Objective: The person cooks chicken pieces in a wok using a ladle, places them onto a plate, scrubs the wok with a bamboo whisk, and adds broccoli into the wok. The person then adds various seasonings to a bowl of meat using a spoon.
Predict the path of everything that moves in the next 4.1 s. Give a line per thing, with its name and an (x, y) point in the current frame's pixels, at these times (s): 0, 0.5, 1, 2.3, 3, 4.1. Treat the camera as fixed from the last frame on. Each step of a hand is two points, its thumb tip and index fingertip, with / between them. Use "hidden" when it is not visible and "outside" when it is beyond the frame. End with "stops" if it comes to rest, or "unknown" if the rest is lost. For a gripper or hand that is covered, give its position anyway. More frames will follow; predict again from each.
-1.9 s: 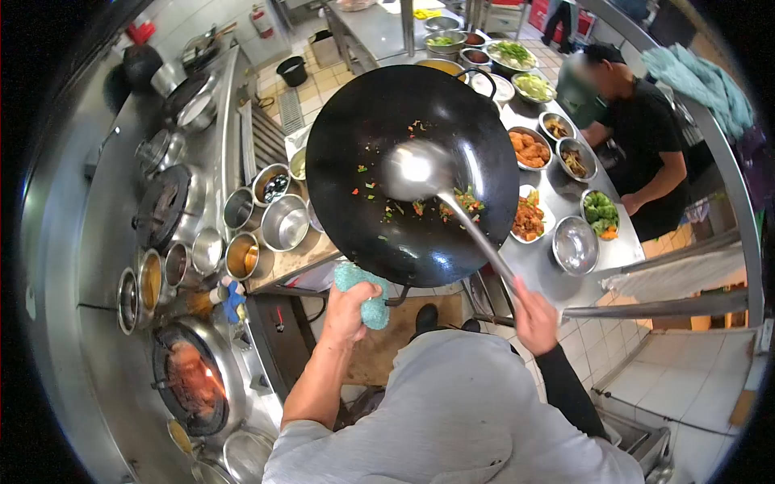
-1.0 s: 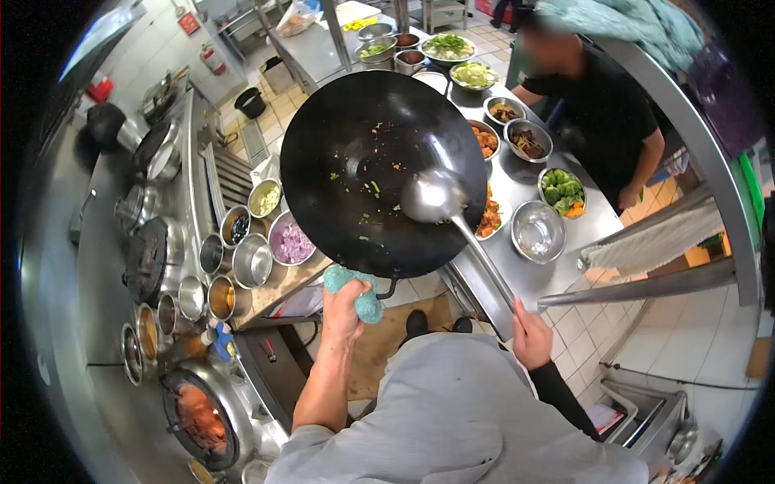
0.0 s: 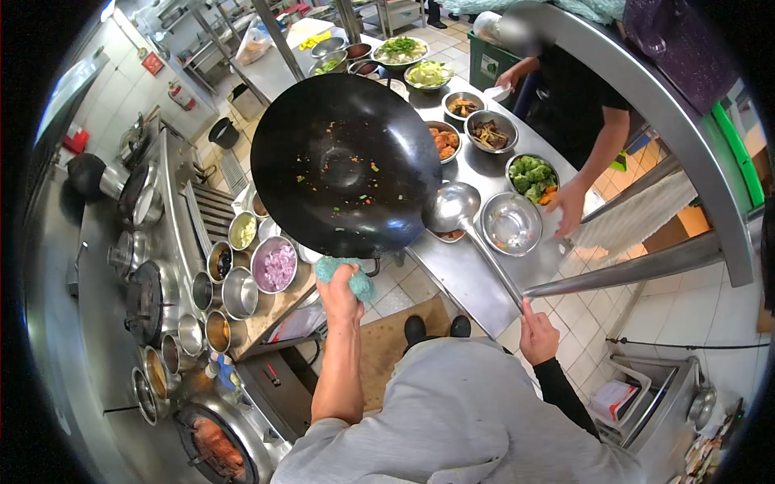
black wok: (346, 166) (333, 201) (199, 374) (205, 427) (229, 459) (210, 457)
steel ladle with wooden grip: (482, 248) (405, 227) (245, 388) (207, 430) (202, 413) (211, 447)
teal cloth: (348, 277) (321, 327) (265, 450) (247, 453) (245, 452) (245, 458)
shallow steel bowl: (443, 142) (443, 142) (443, 142) (328, 139) (158, 415) (166, 459)
fried chicken pieces: (443, 143) (443, 143) (443, 143) (324, 140) (158, 418) (200, 451)
left hand: (352, 268)/(346, 262) (315, 315)/(317, 317) (247, 445)/(253, 442) (237, 453)/(236, 447) (240, 451)/(241, 451) (240, 456)/(242, 456)
right hand: (526, 320)/(527, 301) (477, 325)/(472, 289) (302, 353)/(307, 361) (344, 162)/(343, 159) (161, 400)/(161, 400) (166, 439)/(163, 440)

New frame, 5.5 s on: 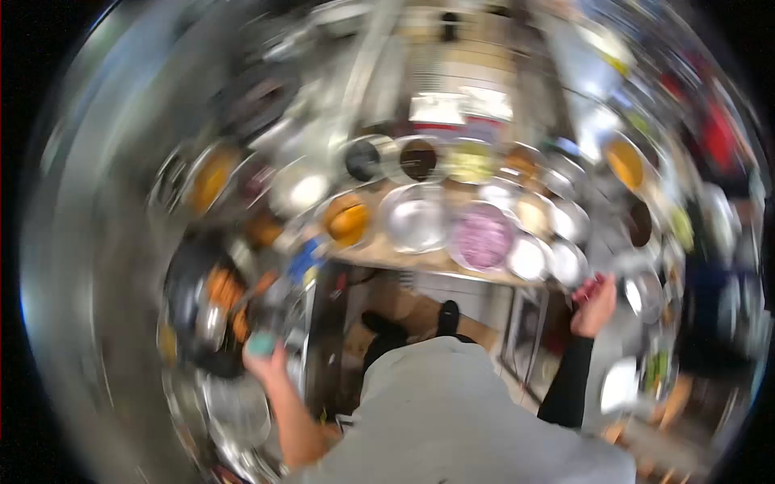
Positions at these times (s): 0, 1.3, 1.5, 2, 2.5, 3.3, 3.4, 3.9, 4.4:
black wok: (208, 302) (188, 320) (193, 317) (198, 319) (194, 323) (205, 323) (203, 328) (187, 331) (195, 347)
steel ladle with wooden grip: (234, 309) (209, 289) (213, 295) (205, 296) (216, 312) (202, 306) (203, 307) (145, 360) (117, 410)
teal cloth: (260, 345) (238, 335) (243, 330) (262, 347) (244, 344) (272, 348) (275, 354) (242, 346) (238, 349)
fried chicken pieces: (226, 296) (194, 314) (205, 329) (169, 315) (190, 331) (163, 314) (157, 316) (196, 334) (196, 340)
left hand: (251, 340)/(254, 338) (228, 329)/(234, 330) (236, 326)/(239, 326) (257, 342)/(256, 343) (235, 338)/(237, 338) (264, 342)/(265, 341) (264, 347)/(265, 346) (233, 339)/(234, 340) (231, 341)/(233, 345)
right hand: (609, 277)/(595, 275) (246, 299)/(237, 286) (265, 311)/(252, 296) (254, 293)/(229, 283) (260, 294)/(234, 290) (253, 299)/(229, 290) (258, 302)/(233, 290) (192, 370)/(186, 365) (134, 404)/(133, 401)

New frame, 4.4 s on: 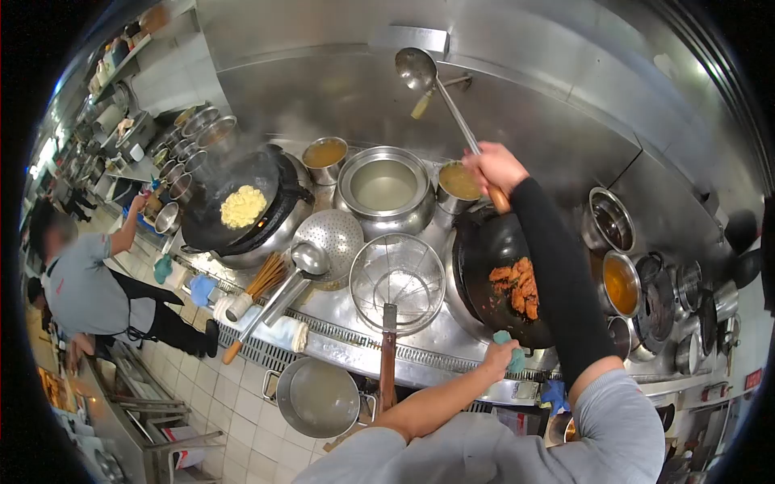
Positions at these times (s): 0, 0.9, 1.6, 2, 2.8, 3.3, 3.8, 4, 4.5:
black wok: (506, 278) (550, 311) (551, 305) (546, 307) (549, 310) (546, 314) (540, 323) (541, 325) (538, 313)
steel ladle with wooden grip: (454, 111) (579, 379) (566, 346) (577, 374) (578, 376) (579, 376) (589, 359) (601, 348) (587, 364)
teal cloth: (510, 351) (523, 367) (520, 370) (523, 372) (522, 366) (519, 376) (506, 398) (507, 391) (496, 397)
fried chicken pieces: (517, 286) (562, 327) (554, 306) (564, 311) (556, 319) (556, 314) (547, 318) (542, 320) (541, 300)
swivel faucet spout: (436, 87) (463, 102) stops
left hand: (519, 344)/(515, 346) (527, 355)/(528, 358) (524, 363)/(525, 366) (523, 361)/(527, 367) (526, 352)/(529, 358) (525, 363)/(526, 364) (513, 389)/(511, 390) (515, 382)/(513, 380) (503, 395)/(499, 381)
right hand: (466, 161)/(467, 157) (592, 429)/(598, 401) (569, 403)/(580, 376) (580, 441)/(591, 414) (588, 430)/(595, 401) (585, 433)/(593, 406) (583, 431)/(597, 407) (590, 410)/(605, 387) (579, 409)/(582, 392)

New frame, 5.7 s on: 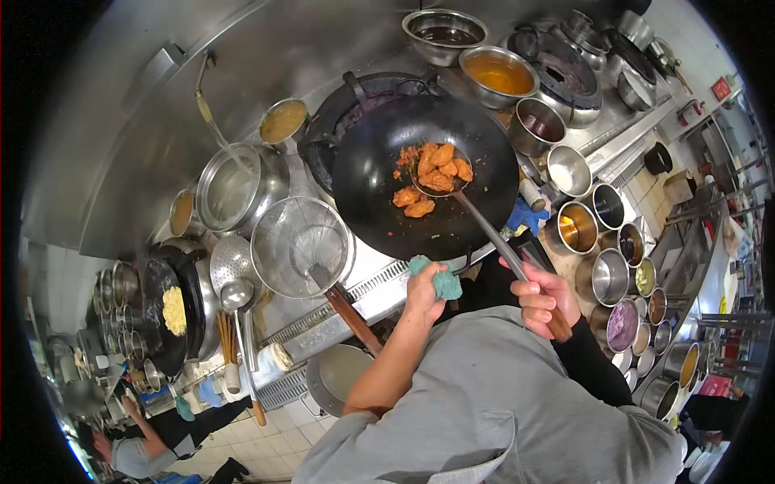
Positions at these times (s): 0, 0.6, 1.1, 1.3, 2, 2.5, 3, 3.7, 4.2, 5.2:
black wok: (425, 178) (435, 178) (470, 208) (457, 214) (446, 204) (444, 203) (445, 201) (439, 198) (486, 328) (505, 476)
steel ladle with wooden grip: (478, 218) (502, 242) (620, 423) outside outside outside outside outside outside outside
teal cloth: (438, 278) (441, 285) (442, 280) (440, 264) (444, 248) (440, 251) (438, 248) (437, 239) (413, 382) outside
fried chicken pieces: (434, 173) (443, 187) (618, 304) (628, 409) (588, 472) stops
left hand: (443, 264)/(437, 264) (444, 268)/(442, 268) (451, 258)/(453, 264) (449, 248)/(454, 252) (449, 230)/(454, 236) (444, 235)/(450, 241) (443, 230)/(450, 236) (443, 220)/(450, 223) (423, 369)/(426, 372) outside
right hand: (531, 266)/(510, 259) (553, 311)/(530, 297) (588, 477)/(591, 454) outside outside outside outside outside outside outside

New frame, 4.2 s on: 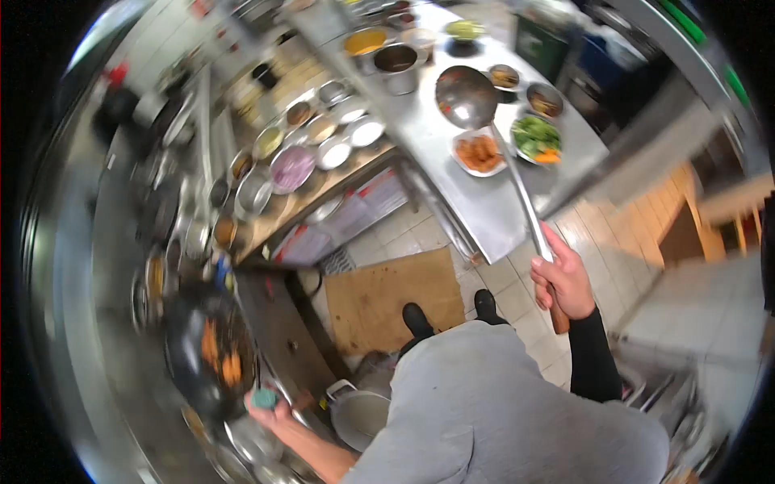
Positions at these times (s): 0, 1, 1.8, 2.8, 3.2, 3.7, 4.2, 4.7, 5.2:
black wok: (209, 351) (369, 325) (386, 314) (394, 312) (394, 312) (394, 309) (368, 312) (365, 339) (351, 329)
steel ladle with wooden grip: (509, 163) (422, 333) (435, 343) (535, 196) (532, 190) (534, 186) (412, 300) (385, 349) (385, 330)
teal cloth: (263, 398) (403, 392) (406, 394) (402, 399) (403, 398) (408, 398) (413, 382) (396, 405) (396, 383)
left hand: (246, 391)/(250, 389) (400, 383)/(399, 382) (405, 385)/(402, 384) (398, 388)/(401, 389) (401, 385)/(404, 388) (406, 386)/(404, 390) (412, 373)/(407, 376) (393, 395)/(391, 397) (393, 374)/(389, 375)
right hand: (536, 263)/(537, 227) (508, 341)/(483, 321) (513, 356)/(489, 350) (548, 247)/(545, 219) (545, 253)/(545, 221) (548, 260)/(552, 227) (450, 327)/(442, 312) (438, 341)/(424, 347) (431, 351)/(422, 335)

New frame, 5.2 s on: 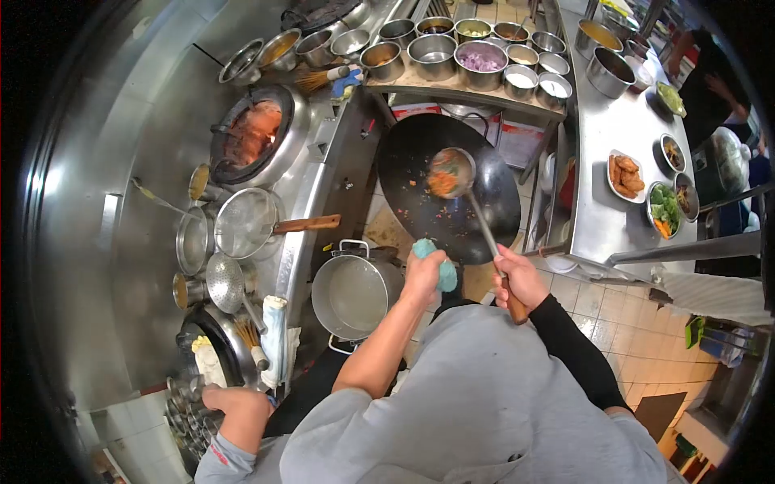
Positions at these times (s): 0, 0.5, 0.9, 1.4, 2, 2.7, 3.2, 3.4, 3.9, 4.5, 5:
black wok: (448, 189) (457, 213) (438, 197) (440, 213) (446, 212) (450, 189) (516, 145) (549, 110) (573, 67) (578, 67) (584, 71)
steel ladle with wooden grip: (477, 212) (456, 233) (496, 199) (493, 232) (474, 250) (483, 247) (647, 234) (670, 228) (654, 210) (641, 205) (645, 206)
teal cloth: (438, 265) (415, 280) (411, 283) (405, 282) (420, 267) (429, 260) (453, 244) (485, 205) (516, 122) (525, 111) (527, 114)
left hand: (444, 255)/(440, 253) (423, 268)/(419, 269) (418, 273)/(416, 270) (412, 268)/(407, 271) (424, 253)/(422, 255) (434, 248)/(427, 245) (460, 229)/(454, 228) (492, 189)/(490, 192) (525, 113)/(521, 111) (535, 106)/(534, 100) (537, 107)/(535, 103)
right hand: (499, 260)/(496, 245) (501, 268)/(485, 267) (518, 247)/(514, 231) (534, 273)/(518, 265) (542, 288)/(521, 284) (536, 293)/(515, 282) (645, 336)/(646, 298) (648, 304)/(663, 273) (626, 270)/(647, 251) (608, 268)/(631, 249) (608, 269)/(634, 251)

